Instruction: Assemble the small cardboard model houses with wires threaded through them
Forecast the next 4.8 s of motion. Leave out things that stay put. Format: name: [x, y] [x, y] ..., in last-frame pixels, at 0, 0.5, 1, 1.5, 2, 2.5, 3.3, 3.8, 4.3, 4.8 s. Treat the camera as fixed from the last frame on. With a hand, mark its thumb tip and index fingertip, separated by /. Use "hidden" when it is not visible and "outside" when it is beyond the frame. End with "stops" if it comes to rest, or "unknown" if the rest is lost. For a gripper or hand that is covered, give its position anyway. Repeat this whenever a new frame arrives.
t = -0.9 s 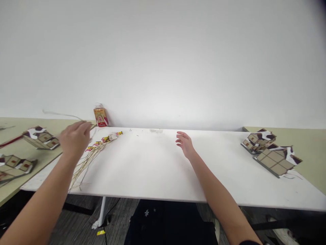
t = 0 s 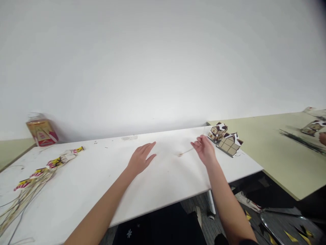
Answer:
cardboard model house with snowy roof: [229, 144] [229, 145] [193, 144] [137, 145] [129, 143] [134, 144] [127, 143] [133, 143] stops
wire with red, white and yellow ornament: [181, 154] [221, 156] [205, 164] [152, 161] [156, 135] [162, 130] [151, 141] [149, 143] [149, 147] [156, 151]
left hand: [155, 155]/[156, 143] [149, 152]/[140, 137] [152, 157]/[148, 143] [145, 152]/[133, 142] [121, 145]/[129, 142] [127, 148]/[135, 145] [118, 145]/[126, 138] [126, 148]/[133, 144] stops
right hand: [202, 136]/[201, 138] [232, 148]/[238, 143] [193, 144]/[197, 141] [140, 146]/[144, 143] [161, 134]/[164, 142] [167, 134]/[167, 143] [155, 138]/[156, 142] [152, 141]/[153, 144] [145, 146]/[146, 149] [144, 157]/[140, 151]

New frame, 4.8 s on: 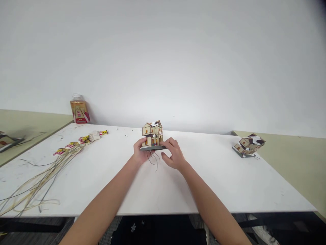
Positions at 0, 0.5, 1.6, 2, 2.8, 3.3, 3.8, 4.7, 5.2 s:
wire with red, white and yellow ornament: [175, 149] [181, 154] [166, 142] [165, 141] [168, 142] [165, 137] [168, 135] [163, 138] [162, 139]
left hand: [147, 138]/[154, 137] [152, 138]/[160, 136] [148, 134]/[152, 131] [146, 134]/[151, 131] [143, 133]/[149, 130] [142, 135]/[153, 132] [145, 135]/[154, 132] [147, 137]/[156, 134] [148, 137]/[156, 135]
right hand: [162, 152]/[159, 145] [160, 147]/[164, 145] [166, 142]/[166, 143] [163, 144]/[163, 141] [183, 134]/[182, 139] [167, 140]/[168, 142] [170, 137]/[172, 138] [165, 142]/[167, 142] [165, 141]/[166, 142]

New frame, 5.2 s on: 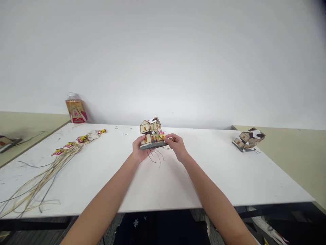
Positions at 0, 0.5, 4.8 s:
cardboard model house with snowy roof: [152, 133] [155, 134] outside

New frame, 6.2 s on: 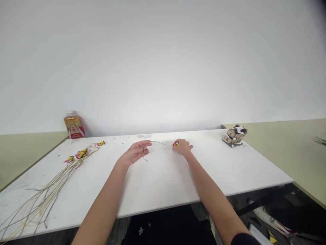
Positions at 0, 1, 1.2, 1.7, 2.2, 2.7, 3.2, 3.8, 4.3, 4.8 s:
cardboard model house with snowy roof: [235, 135] [203, 129] [197, 128] [154, 141] stops
wire with red, white and yellow ornament: [172, 145] [173, 149] [174, 148] [174, 148] [174, 148] [165, 156] [170, 152] [162, 143] [162, 145] [173, 143]
left hand: [147, 148]/[149, 142] [150, 142]/[150, 144] [154, 146]/[152, 150] [157, 149]/[155, 150] [157, 147]/[157, 149] [156, 148]/[156, 146] [156, 148]/[146, 138] [155, 143]/[148, 140] [156, 145]/[149, 140] [156, 146]/[150, 140]

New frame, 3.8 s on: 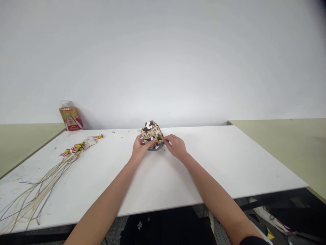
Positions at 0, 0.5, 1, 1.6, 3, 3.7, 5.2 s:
cardboard model house with snowy roof: [152, 135] [154, 137] [154, 137] [155, 137] [146, 133] [145, 132] [153, 134]
wire with red, white and yellow ornament: [163, 138] [163, 141] [175, 139] [175, 139] [163, 138] [161, 127] [162, 136]
left hand: [155, 139]/[148, 134] [156, 141]/[150, 135] [157, 141]/[150, 135] [156, 141]/[151, 135] [147, 134]/[142, 135] [144, 133]/[142, 134] [156, 140]/[148, 133]
right hand: [166, 140]/[164, 141] [163, 142]/[161, 143] [164, 147]/[160, 144] [161, 149]/[161, 144] [179, 127]/[180, 133] [167, 137]/[171, 136] [165, 137]/[168, 141]

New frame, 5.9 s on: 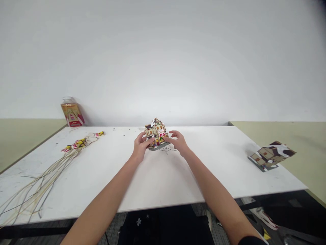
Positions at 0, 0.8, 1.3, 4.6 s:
cardboard model house with snowy roof: [156, 134] [156, 137] [156, 138] outside
left hand: [156, 138]/[151, 132] [158, 140]/[153, 132] [159, 140]/[152, 132] [52, 138]/outside
right hand: [164, 138]/[169, 134] [161, 139]/[162, 137] [161, 139]/[161, 138] [164, 141]/[166, 139]

